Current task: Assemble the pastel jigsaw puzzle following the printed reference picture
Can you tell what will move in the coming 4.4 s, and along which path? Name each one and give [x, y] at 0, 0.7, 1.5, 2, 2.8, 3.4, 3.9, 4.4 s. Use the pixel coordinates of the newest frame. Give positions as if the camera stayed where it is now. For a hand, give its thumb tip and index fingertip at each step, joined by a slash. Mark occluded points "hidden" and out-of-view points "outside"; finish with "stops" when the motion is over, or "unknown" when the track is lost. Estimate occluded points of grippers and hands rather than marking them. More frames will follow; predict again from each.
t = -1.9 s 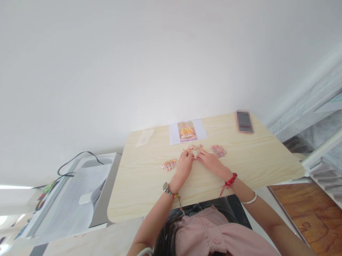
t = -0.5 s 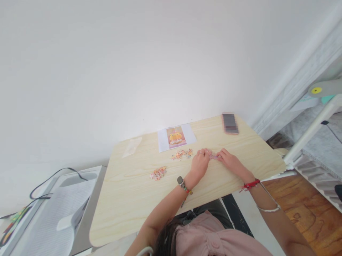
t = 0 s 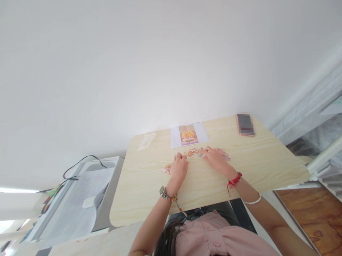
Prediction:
left hand: [185, 162]/[186, 160] [197, 158]/[198, 157] [166, 169]/[167, 168] [181, 164]/[182, 162] [197, 156]/[200, 156] [164, 171]/[166, 171] [186, 162]/[186, 160] [195, 154]/[196, 154]
right hand: [206, 157]/[202, 156] [205, 156]/[203, 157] [176, 165]/[176, 166] [205, 153]/[204, 154] [204, 158]/[204, 157] [176, 167]/[177, 165] [205, 152]/[204, 152] [200, 154]/[201, 154]

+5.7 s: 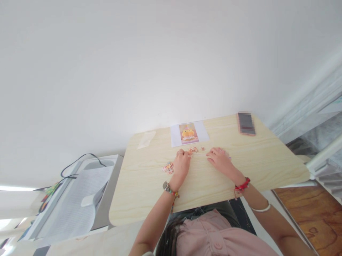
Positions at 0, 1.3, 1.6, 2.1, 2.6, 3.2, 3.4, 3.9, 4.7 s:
small pastel puzzle piece: hidden [194, 160] [195, 161] [213, 154] hidden hidden hidden hidden hidden
left hand: [189, 158]/[189, 156] [191, 160]/[191, 161] [189, 162]/[192, 163] [208, 154]/[210, 156] [179, 164]/[181, 164] [179, 164]/[179, 160] [196, 156]/[197, 152] [199, 148]/[199, 150] [164, 169]/[166, 169]
right hand: [209, 159]/[207, 158] [199, 161]/[198, 161] [198, 161]/[197, 163] [218, 156]/[215, 155] [186, 162]/[187, 163] [195, 156]/[193, 157] [207, 151]/[206, 151] [206, 149]/[205, 151] [174, 163]/[174, 167]

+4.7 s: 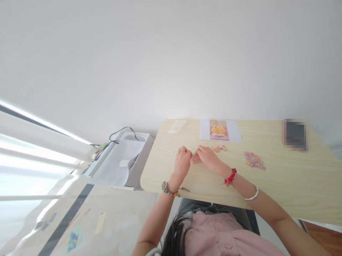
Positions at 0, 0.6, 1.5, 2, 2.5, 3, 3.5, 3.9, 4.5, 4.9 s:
small pastel puzzle piece: hidden hidden hidden [221, 156] [211, 157] [211, 157] [200, 156] hidden hidden hidden
left hand: [189, 156]/[191, 157] [209, 153]/[209, 151] [218, 146]/[218, 148] [217, 155]/[217, 158] [208, 157]/[208, 158] [209, 156]/[209, 158] [195, 157]/[195, 157] [191, 161]/[191, 156] [221, 150]/[220, 151] [222, 150]/[220, 151]
right hand: [200, 154]/[199, 158] [224, 149]/[222, 150] [225, 145]/[223, 147] [225, 157]/[223, 158] [216, 158]/[214, 160] [217, 157]/[214, 158] [201, 156]/[203, 159] [216, 152]/[213, 152] [227, 153]/[226, 153] [225, 153]/[225, 153]

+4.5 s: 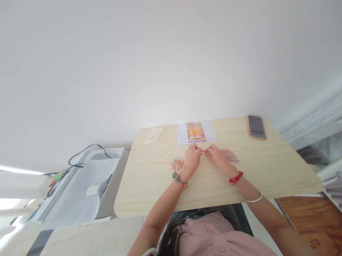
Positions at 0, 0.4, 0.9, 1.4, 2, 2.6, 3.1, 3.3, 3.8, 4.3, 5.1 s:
small pastel puzzle piece: [203, 152] [203, 152] [208, 152] [227, 151] hidden hidden hidden hidden hidden hidden hidden
small orange puzzle piece: hidden hidden hidden hidden hidden [205, 154] [206, 155] [205, 156] [180, 161] hidden hidden
left hand: [200, 152]/[200, 153] [201, 152]/[200, 153] [207, 154]/[208, 152] [225, 153]/[226, 154] [193, 157]/[194, 153] [202, 154]/[203, 155] [201, 157]/[202, 157] [201, 155]/[202, 157] [177, 163]/[177, 165] [187, 159]/[189, 157] [203, 153]/[203, 154]
right hand: [206, 154]/[205, 154] [204, 154]/[204, 154] [213, 153]/[211, 153] [232, 154]/[229, 154] [210, 157]/[208, 156] [207, 155]/[207, 155] [209, 158]/[209, 156] [208, 158]/[209, 158] [182, 163]/[182, 162] [206, 155]/[203, 153] [208, 155]/[206, 154]

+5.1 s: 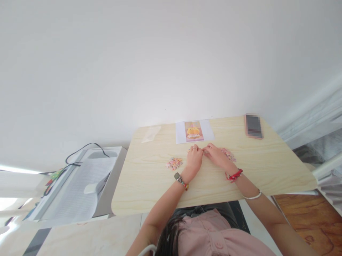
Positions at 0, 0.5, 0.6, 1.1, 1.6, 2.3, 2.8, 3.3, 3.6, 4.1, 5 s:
small pastel puzzle piece: [203, 149] [216, 150] [220, 149] hidden hidden hidden hidden hidden hidden hidden hidden
small orange puzzle piece: hidden hidden hidden hidden [193, 150] [197, 154] [178, 159] hidden hidden hidden hidden
small pink puzzle piece: hidden hidden hidden hidden hidden hidden hidden hidden [192, 150] [194, 152] [226, 152]
left hand: [200, 152]/[200, 153] [212, 152]/[212, 152] [216, 151]/[217, 152] [185, 153]/[186, 151] [189, 151]/[191, 152] [195, 156]/[195, 154] [175, 161]/[176, 161] [183, 156]/[184, 153] [191, 152]/[190, 150] [192, 152]/[191, 152] [221, 153]/[222, 153]
right hand: [205, 154]/[203, 153] [218, 153]/[217, 153] [222, 152]/[221, 152] [211, 155]/[209, 153] [195, 152]/[195, 152] [200, 156]/[200, 155] [181, 161]/[181, 160] [200, 153]/[197, 152] [196, 152]/[194, 151] [196, 152]/[195, 153] [229, 155]/[226, 155]

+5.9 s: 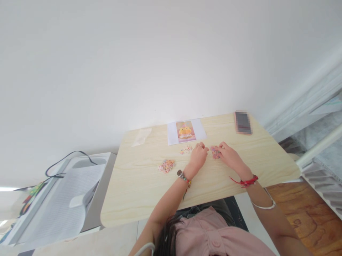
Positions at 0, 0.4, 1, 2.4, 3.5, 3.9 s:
left hand: [205, 154]/[207, 152] [211, 153]/[211, 153] [186, 155]/[186, 152] [186, 158]/[188, 159] [160, 161]/[162, 159] [180, 153]/[180, 152]
right hand: [218, 153]/[213, 150] [216, 155]/[214, 154] [204, 152]/[201, 152] [195, 157]/[194, 159] [183, 151]/[182, 153] [194, 151]/[191, 150]

